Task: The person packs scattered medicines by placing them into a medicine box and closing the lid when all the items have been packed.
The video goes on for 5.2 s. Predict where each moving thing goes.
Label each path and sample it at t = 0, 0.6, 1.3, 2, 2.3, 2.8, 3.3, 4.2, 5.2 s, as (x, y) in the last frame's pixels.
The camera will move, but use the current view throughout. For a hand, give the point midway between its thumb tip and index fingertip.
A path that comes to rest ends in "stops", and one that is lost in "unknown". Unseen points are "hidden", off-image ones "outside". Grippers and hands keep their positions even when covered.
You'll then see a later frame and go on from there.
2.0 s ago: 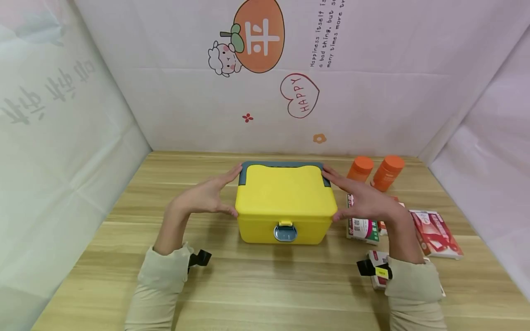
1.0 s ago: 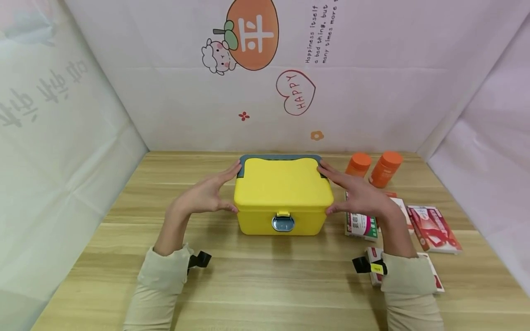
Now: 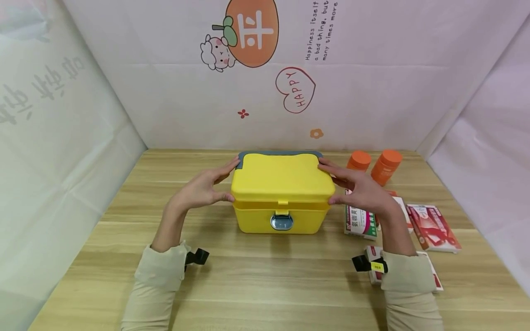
left hand: (243, 179) (242, 173) (241, 164) (240, 161) (240, 162) (241, 160) (241, 154) (242, 143) (242, 136)
right hand: (328, 183) (332, 178) (334, 168) (334, 164) (335, 164) (335, 161) (334, 155) (335, 145) (335, 139)

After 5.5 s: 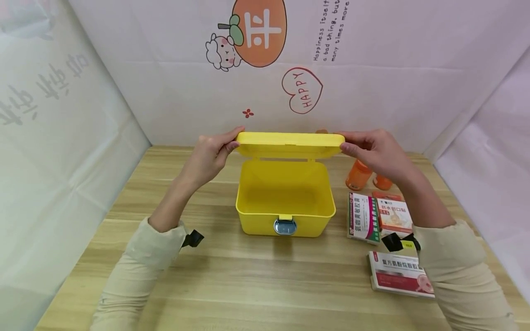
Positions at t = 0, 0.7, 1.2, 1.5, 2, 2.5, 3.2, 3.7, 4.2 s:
yellow medicine box with hinged lid: (287, 187) (286, 184) (287, 181) (287, 179) (287, 176) (287, 174) stops
left hand: (247, 137) (248, 128) (250, 120) (249, 115) (249, 109) (250, 106) (251, 102) stops
right hand: (342, 143) (342, 133) (340, 123) (340, 116) (339, 107) (338, 104) (336, 99) (334, 98) (329, 99)

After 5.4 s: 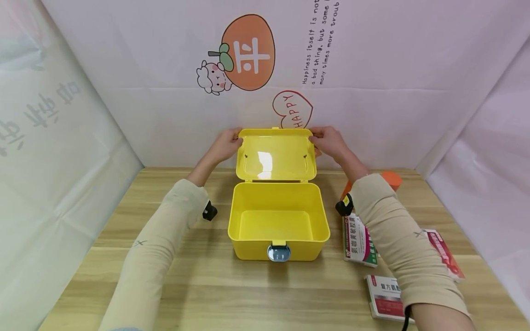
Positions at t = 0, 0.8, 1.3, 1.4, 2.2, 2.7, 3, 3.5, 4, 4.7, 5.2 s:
yellow medicine box with hinged lid: (278, 199) (278, 203) (278, 206) (279, 207) stops
left hand: (250, 137) (251, 144) (252, 157) (252, 159) (249, 161) (248, 173) (250, 188) (251, 202) (248, 208) stops
right hand: (313, 134) (312, 145) (311, 155) (311, 156) (314, 156) (317, 158) (324, 160) (341, 161) (355, 165) (361, 178) (361, 180)

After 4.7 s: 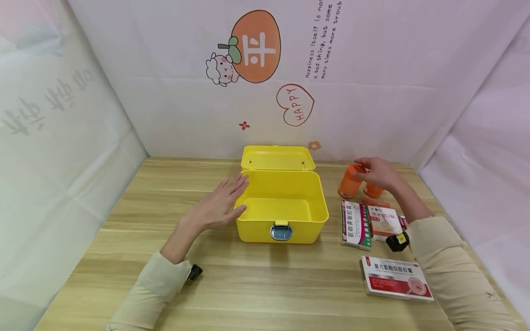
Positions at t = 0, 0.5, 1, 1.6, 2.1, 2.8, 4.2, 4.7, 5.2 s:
orange medicine bottle: (351, 181) (351, 180) (352, 180) (351, 182) (352, 182) (349, 180) (344, 173) (341, 171) (329, 173)
right hand: (359, 169) (358, 170) (358, 171) (359, 177) (360, 176) (358, 175) (354, 166) (352, 165) (338, 167)

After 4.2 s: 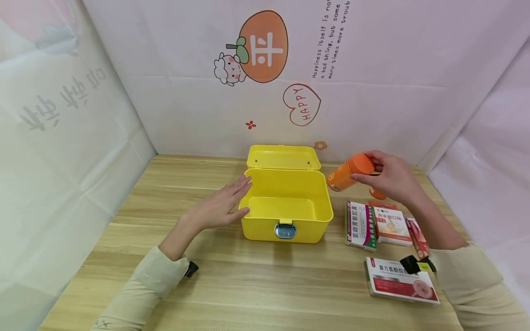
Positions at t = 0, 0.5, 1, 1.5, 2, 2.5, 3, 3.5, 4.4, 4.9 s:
orange medicine bottle: (349, 173) (347, 171) (334, 173) (319, 178) (304, 184) (291, 191) (278, 196) (269, 198) (258, 201) (256, 203)
right hand: (360, 166) (358, 165) (344, 168) (329, 173) (313, 179) (299, 186) (285, 192) (275, 194) (263, 202) (259, 205)

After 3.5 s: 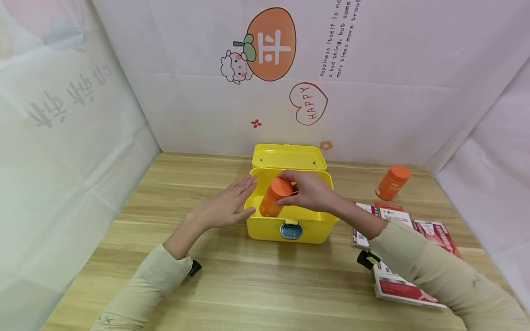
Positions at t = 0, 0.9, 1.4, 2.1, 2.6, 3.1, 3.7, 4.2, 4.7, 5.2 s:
orange medicine bottle: (275, 198) (264, 201) (262, 203) (259, 205) (258, 206) stops
right hand: (281, 194) (269, 202) (265, 205) (262, 209) (262, 209) (262, 212) (276, 205) (288, 197) (310, 188) (328, 183)

